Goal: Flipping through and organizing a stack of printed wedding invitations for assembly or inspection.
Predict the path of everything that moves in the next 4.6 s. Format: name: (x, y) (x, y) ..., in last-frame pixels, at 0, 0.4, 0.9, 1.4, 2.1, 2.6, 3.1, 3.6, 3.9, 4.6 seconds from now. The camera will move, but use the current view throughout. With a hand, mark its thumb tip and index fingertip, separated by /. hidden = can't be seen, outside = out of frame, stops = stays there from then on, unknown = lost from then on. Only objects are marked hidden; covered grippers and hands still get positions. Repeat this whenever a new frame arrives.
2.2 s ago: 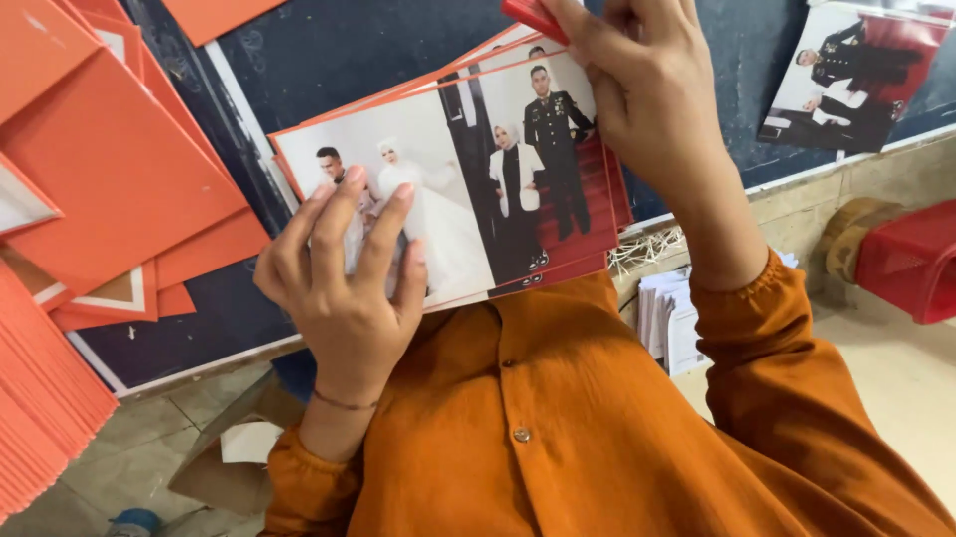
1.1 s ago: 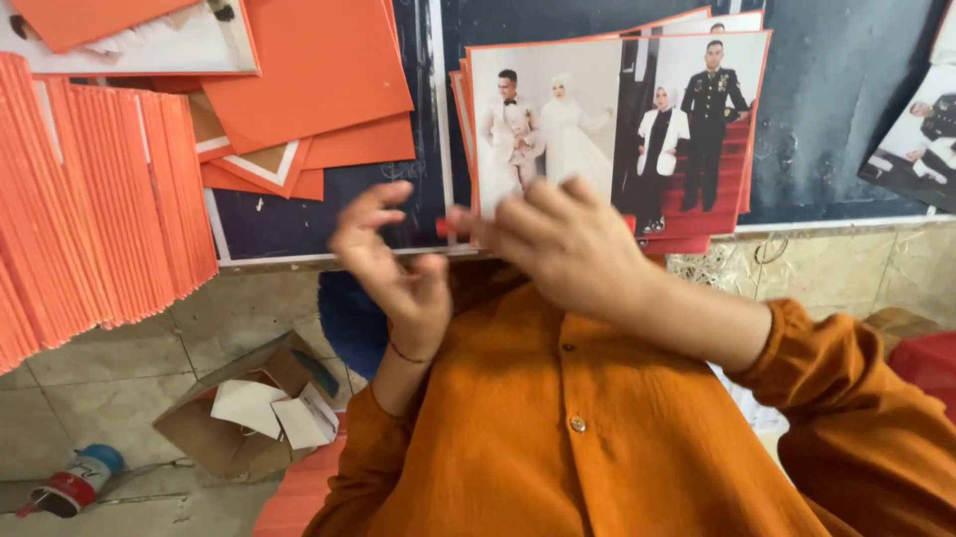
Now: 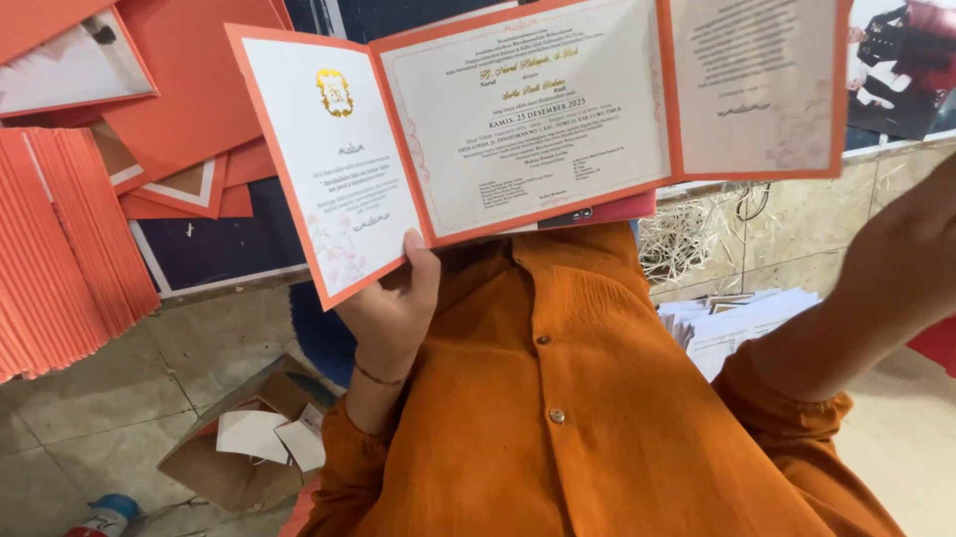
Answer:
red utility knife: (490, 95) (405, 70) (440, 219) (479, 190) (527, 139) (629, 137) outside (756, 79) (625, 237) (539, 263)
tri-fold wedding invitation with orange backing: (530, 116) (536, 111) (531, 111) (524, 115) (544, 93) (567, 91) (567, 91) hidden hidden hidden
orange cover board with brown inner panel: outside outside outside outside outside outside outside (546, 124) stops
tri-fold wedding invitation photo sheet: hidden hidden hidden hidden outside outside (898, 4) outside outside (719, 4)
left hand: (412, 235)/(369, 207) (429, 222)/(371, 194) (403, 231)/(361, 201) (407, 219)/(364, 196) outside outside outside outside (651, 60)/(655, 69) (550, 136)/(547, 182)

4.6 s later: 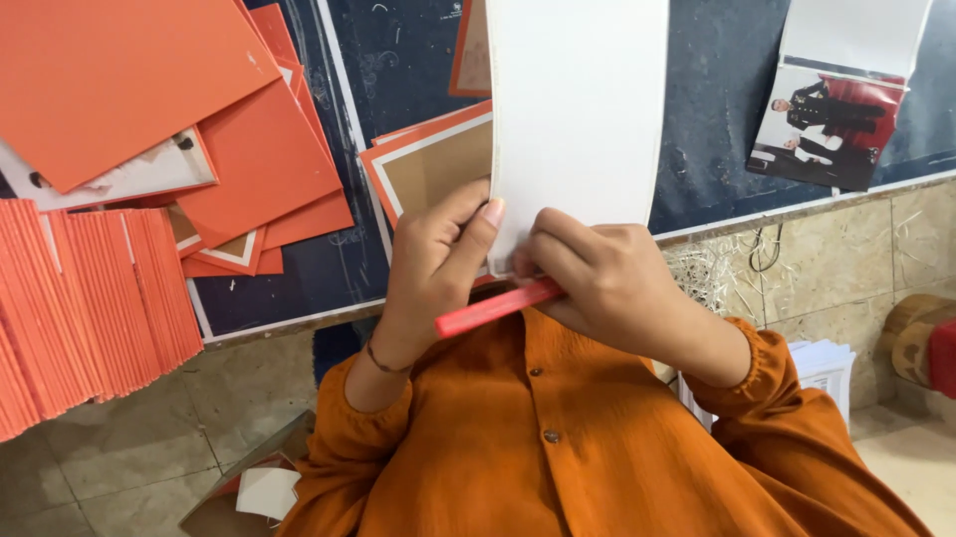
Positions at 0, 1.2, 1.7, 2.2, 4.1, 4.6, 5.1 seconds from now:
red utility knife: (503, 306) hidden hidden hidden hidden (783, 222) (628, 183)
tri-fold wedding invitation photo sheet: (577, 119) (439, 196) (117, 72) (44, 258) outside (510, 139) (487, 109)
left hand: (495, 206)/(501, 239) (300, 202)/(296, 175) (72, 160)/(10, 117) (145, 155)/(211, 102) (472, 189)/(484, 152) (379, 231)/(375, 247) (374, 226)/(369, 253)

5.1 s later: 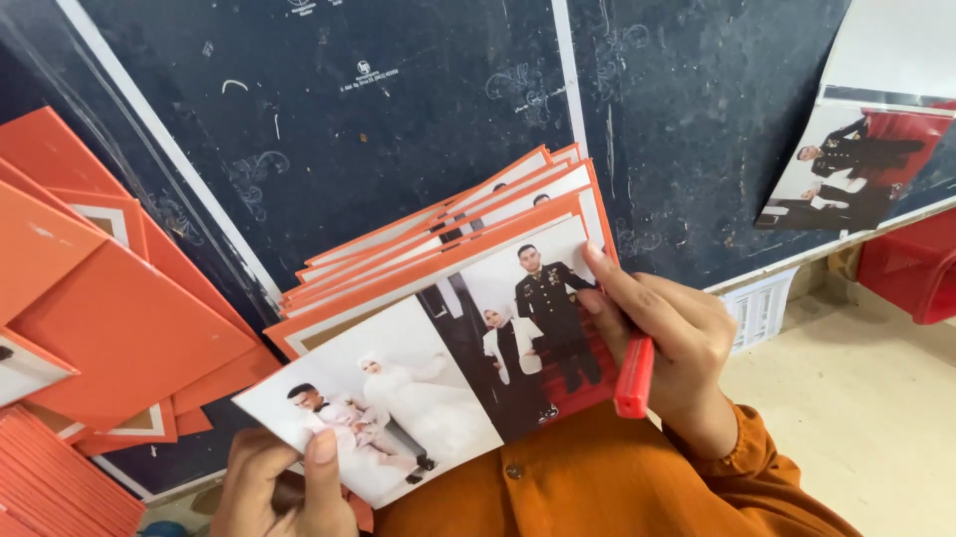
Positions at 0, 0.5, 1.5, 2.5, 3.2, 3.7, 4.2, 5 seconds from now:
red utility knife: (636, 374) (635, 363) (638, 352) (662, 299) (613, 288) (623, 277) (647, 257) (606, 339)
tri-fold wedding invitation photo sheet: (453, 362) (458, 348) (463, 343) (476, 345) (476, 364) (466, 354) (467, 352) (472, 382)
left hand: (320, 426)/(321, 453) (321, 404)/(326, 433) (330, 400)/(332, 422) (346, 449)/(343, 479) (348, 469)/(351, 489) (321, 438)/(343, 438) (315, 437)/(342, 437) (337, 420)/(334, 358)
right hand: (587, 291)/(593, 255) (591, 278)/(590, 248) (593, 271)/(591, 244) (597, 245)/(605, 216) (581, 256)/(577, 227) (576, 246)/(578, 222) (586, 242)/(587, 210) (553, 300)/(601, 277)

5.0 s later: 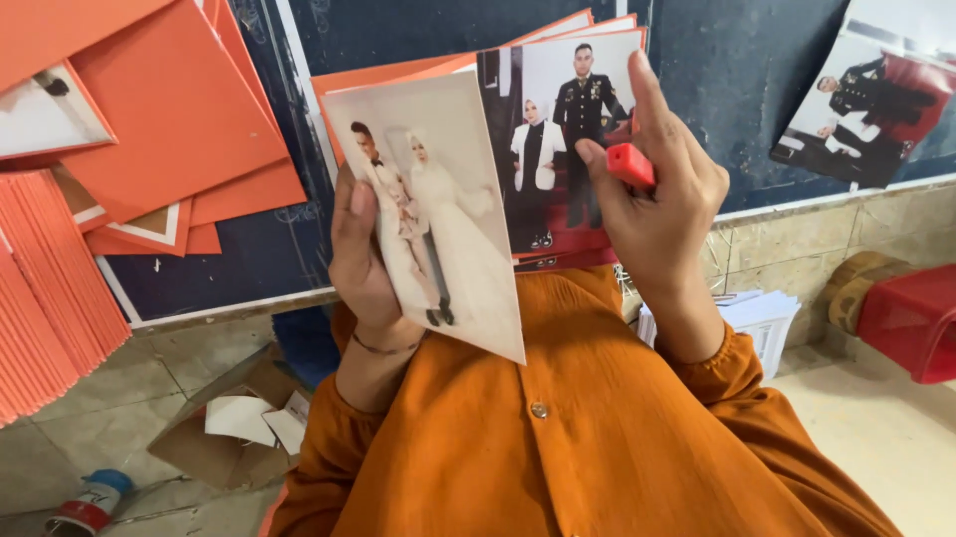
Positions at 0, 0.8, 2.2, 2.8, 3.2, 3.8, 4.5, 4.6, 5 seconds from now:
red utility knife: (630, 166) (697, 90) (621, 171) (630, 154) (632, 157) (636, 152) (666, 150) stops
tri-fold wedding invitation photo sheet: (496, 186) (495, 185) (487, 178) (496, 159) (501, 156) stops
left hand: (363, 189)/(372, 130) (347, 189)/(368, 92) (343, 202)/(328, 235) (347, 175)/(345, 212) (352, 170)/(344, 205) (360, 162)/(355, 204) (358, 129)/(356, 182) stops
right hand: (583, 134)/(640, 75) (642, 139)/(661, 59) (615, 151)/(634, 80) (621, 139)/(638, 76) (621, 138)/(639, 79) (624, 137)/(640, 78) (634, 135)/(655, 88) stops

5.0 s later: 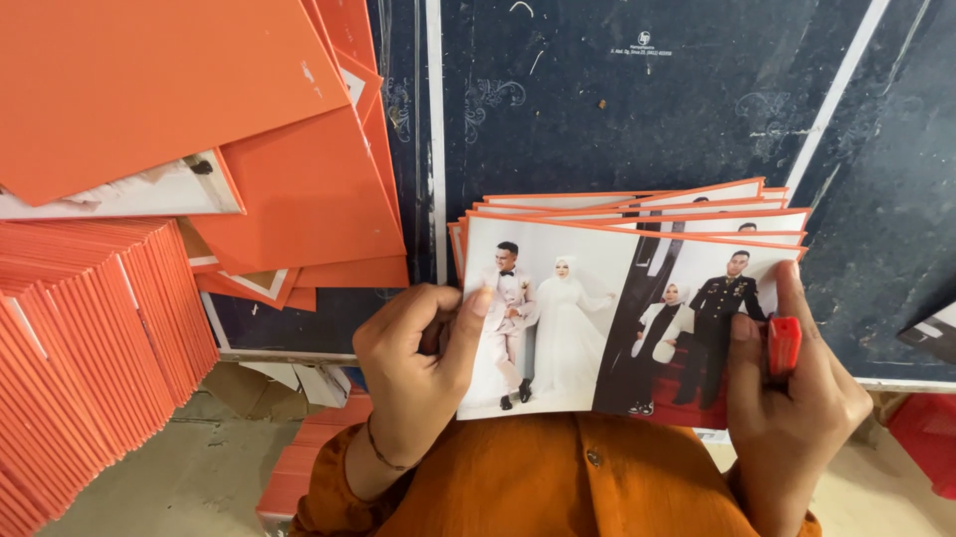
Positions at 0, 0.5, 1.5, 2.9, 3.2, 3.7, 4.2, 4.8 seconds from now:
red utility knife: (783, 346) (730, 332) outside (730, 370) (730, 370) (729, 366) (725, 359) (742, 347)
tri-fold wedding invitation photo sheet: (614, 325) (646, 343) (565, 392) (601, 351) stops
left hand: (485, 297)/(465, 335) (585, 413)/(533, 437) (482, 378)/(499, 343) (456, 362)/(438, 380) (461, 362)/(442, 377) (459, 357)/(438, 376) (469, 358)/(447, 379) (470, 339)/(458, 370)
right hand: (754, 316)/(797, 276) (741, 338)/(760, 274) outside (743, 332)/(765, 281) (746, 332)/(764, 280) (744, 329)/(762, 278) (741, 325)/(761, 278) (751, 320)/(762, 271)

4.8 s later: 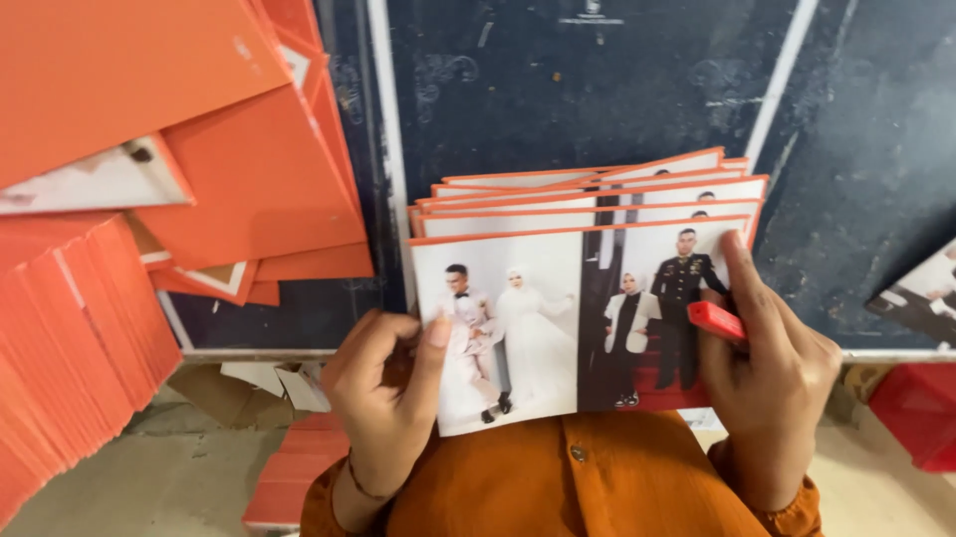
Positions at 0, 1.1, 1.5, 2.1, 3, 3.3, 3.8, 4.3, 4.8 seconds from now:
red utility knife: (719, 321) (718, 306) (687, 296) (826, 357) (770, 345) (757, 335) (748, 346) (710, 365) (684, 386)
tri-fold wedding invitation photo sheet: (580, 324) (577, 316) (572, 311) (573, 314) (565, 305) (562, 301) (572, 310) (582, 322) (580, 326)
left hand: (439, 322)/(429, 355) (466, 316)/(421, 355) (456, 302)/(418, 332) (485, 310)/(413, 323) (491, 303)/(414, 314) (492, 307)/(412, 314) (491, 312)/(411, 315) (476, 323)/(406, 309) (440, 285)/(411, 323)
right hand: (726, 292)/(734, 242) (731, 286)/(735, 235) (712, 303)/(729, 236) (731, 368)/(760, 293) (687, 374)/(698, 372) (682, 361)/(702, 371) (690, 359)/(745, 386) (704, 341)/(686, 324) (648, 415)/(682, 332)

